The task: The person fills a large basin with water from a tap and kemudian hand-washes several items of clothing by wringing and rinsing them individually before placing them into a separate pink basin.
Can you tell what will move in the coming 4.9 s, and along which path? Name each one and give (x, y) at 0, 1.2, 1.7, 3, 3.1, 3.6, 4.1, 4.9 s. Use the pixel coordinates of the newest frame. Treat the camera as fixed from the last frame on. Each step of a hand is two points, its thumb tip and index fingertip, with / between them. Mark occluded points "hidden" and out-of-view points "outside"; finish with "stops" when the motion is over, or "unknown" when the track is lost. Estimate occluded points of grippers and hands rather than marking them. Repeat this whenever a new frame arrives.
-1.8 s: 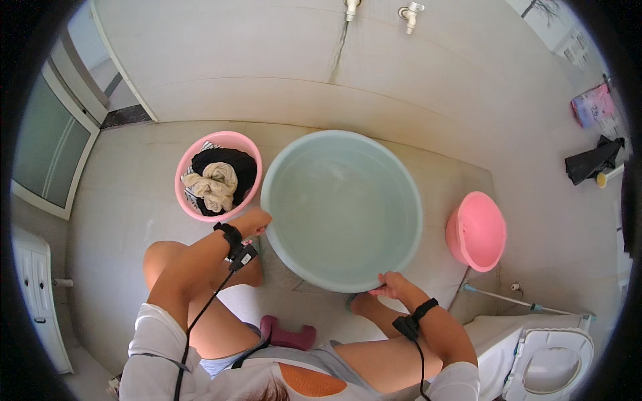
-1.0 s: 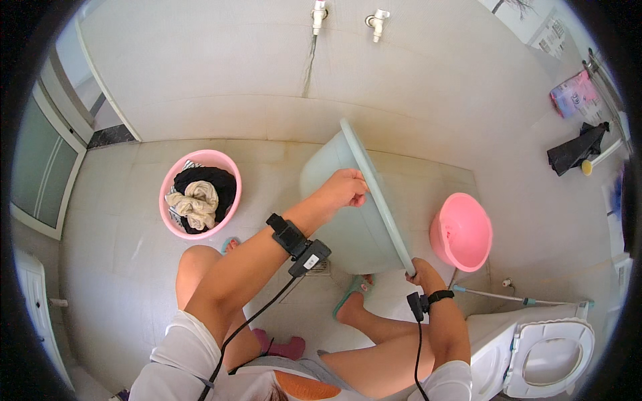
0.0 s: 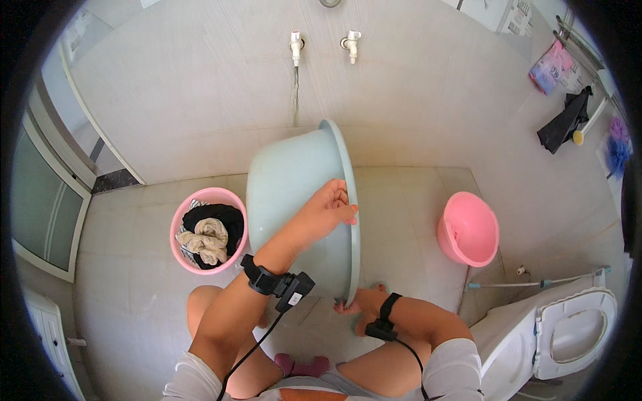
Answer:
large pale blue basin: (301, 206) (306, 223) (320, 203) (322, 196) (315, 199) (330, 195) (323, 195) (312, 188)
left hand: (353, 207)/(355, 192) (275, 227)/(275, 231) (323, 220)/(326, 221) (320, 200)/(326, 200) (309, 205)/(316, 204) (318, 206)/(327, 205) (344, 239)/(339, 237) (336, 219)/(337, 218)
right hand: (341, 291)/(335, 304) (380, 225)/(381, 228) (382, 129)/(377, 96) (392, 194)/(384, 207) (375, 195)/(371, 206) (389, 205)/(400, 203) (355, 59)/(366, 41) (369, 50)/(364, 36)

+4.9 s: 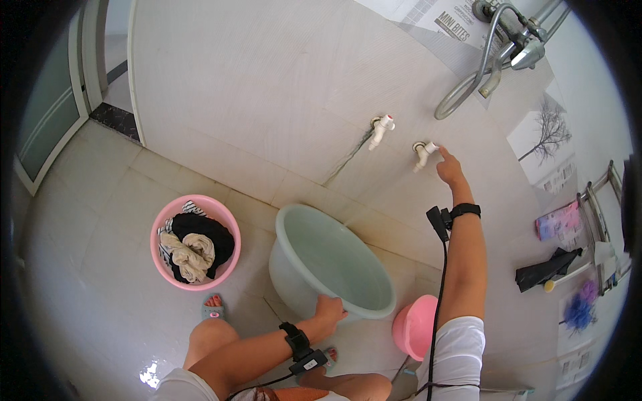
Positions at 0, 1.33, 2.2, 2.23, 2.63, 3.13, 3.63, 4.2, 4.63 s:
large pale blue basin: (329, 263) (325, 261) (323, 269) (321, 271) (313, 277) (325, 301) (294, 284) (327, 322) (344, 324)
left hand: (341, 301)/(339, 299) (342, 299)/(333, 298) (306, 294)/(293, 294) (297, 293)/(284, 290) (270, 291)/(257, 271) (292, 306)/(295, 289) (236, 285)/(232, 273) (271, 311)/(268, 307) (282, 347)/(283, 343)
right hand: (440, 164)/(442, 146) (442, 166)/(442, 142) (397, 273)/(416, 259) (390, 283)/(407, 276) (328, 335)/(322, 333) (289, 348)/(284, 345) (310, 343)/(310, 339) (390, 331)/(390, 327) (407, 329)/(411, 325)

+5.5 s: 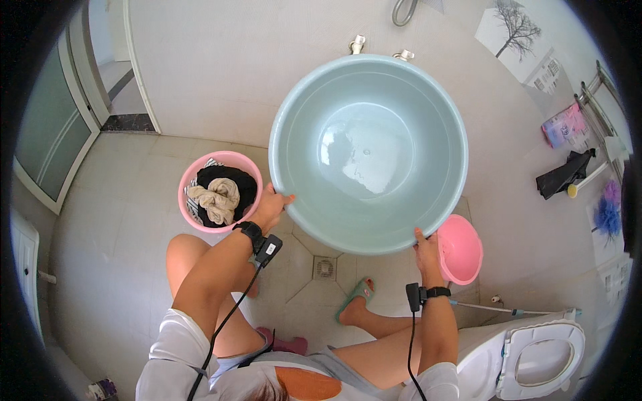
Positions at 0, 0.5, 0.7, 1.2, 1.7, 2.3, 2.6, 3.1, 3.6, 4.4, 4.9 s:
large pale blue basin: (368, 154) (392, 141) (369, 155) (310, 203) (315, 203) (314, 190) (329, 192) (345, 197) (353, 185) (351, 180) (344, 176)
left hand: (295, 196)/(291, 181) (316, 161)/(314, 141) (328, 168)/(323, 145) (338, 177)/(326, 163) (376, 190)/(370, 181) (372, 176)/(363, 167) (299, 161)/(299, 158) (303, 201)/(304, 203) (352, 208)/(352, 208) (371, 209)/(364, 208) (364, 188)/(364, 189)
right hand: (418, 229)/(424, 222) (387, 223)/(387, 221) (367, 232)/(364, 233) (341, 277)/(338, 277) (298, 291)/(295, 284) (302, 277)/(302, 272) (349, 247)/(349, 249) (399, 216)/(400, 217) (411, 118)/(418, 91) (403, 116)/(402, 103) (373, 211)/(378, 193)

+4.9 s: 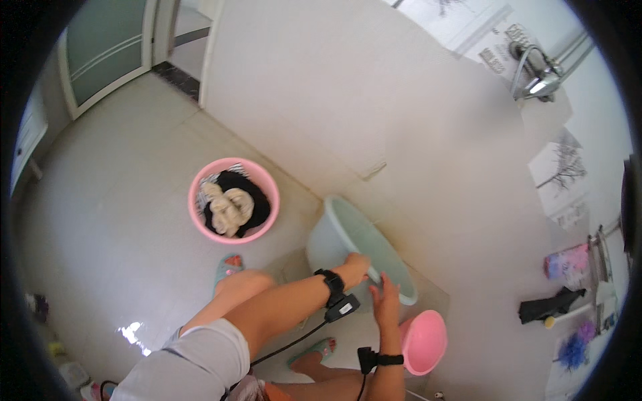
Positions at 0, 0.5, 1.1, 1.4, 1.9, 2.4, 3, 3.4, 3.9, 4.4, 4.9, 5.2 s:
large pale blue basin: (358, 249) (360, 259) (351, 253) (365, 257) (357, 254) (354, 258) (354, 257) (365, 260) (367, 261) (368, 259) (364, 256) (362, 255)
beige garment: (228, 209) (228, 209) (228, 209) (231, 212) (225, 172) (122, 143) (173, 246) stops
left hand: (370, 265)/(369, 266) (349, 246)/(346, 251) (285, 191)/(290, 183) (220, 225)/(227, 203) (205, 135)/(211, 130) unknown
right hand: (371, 291)/(382, 277) (367, 280)/(373, 270) (379, 283)/(383, 273) (378, 284)/(382, 273) (371, 275)/(375, 264) stops

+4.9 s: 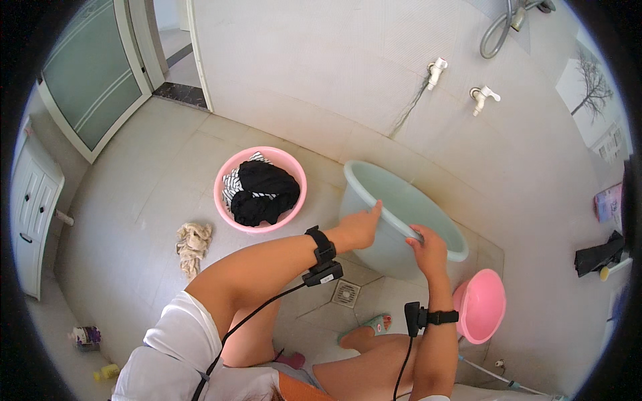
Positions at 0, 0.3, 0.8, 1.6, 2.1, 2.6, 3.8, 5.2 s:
left hand: (368, 234)/(376, 201) (368, 235)/(377, 202) (369, 239)/(374, 202) (370, 233)/(374, 201) (369, 229)/(373, 212) stops

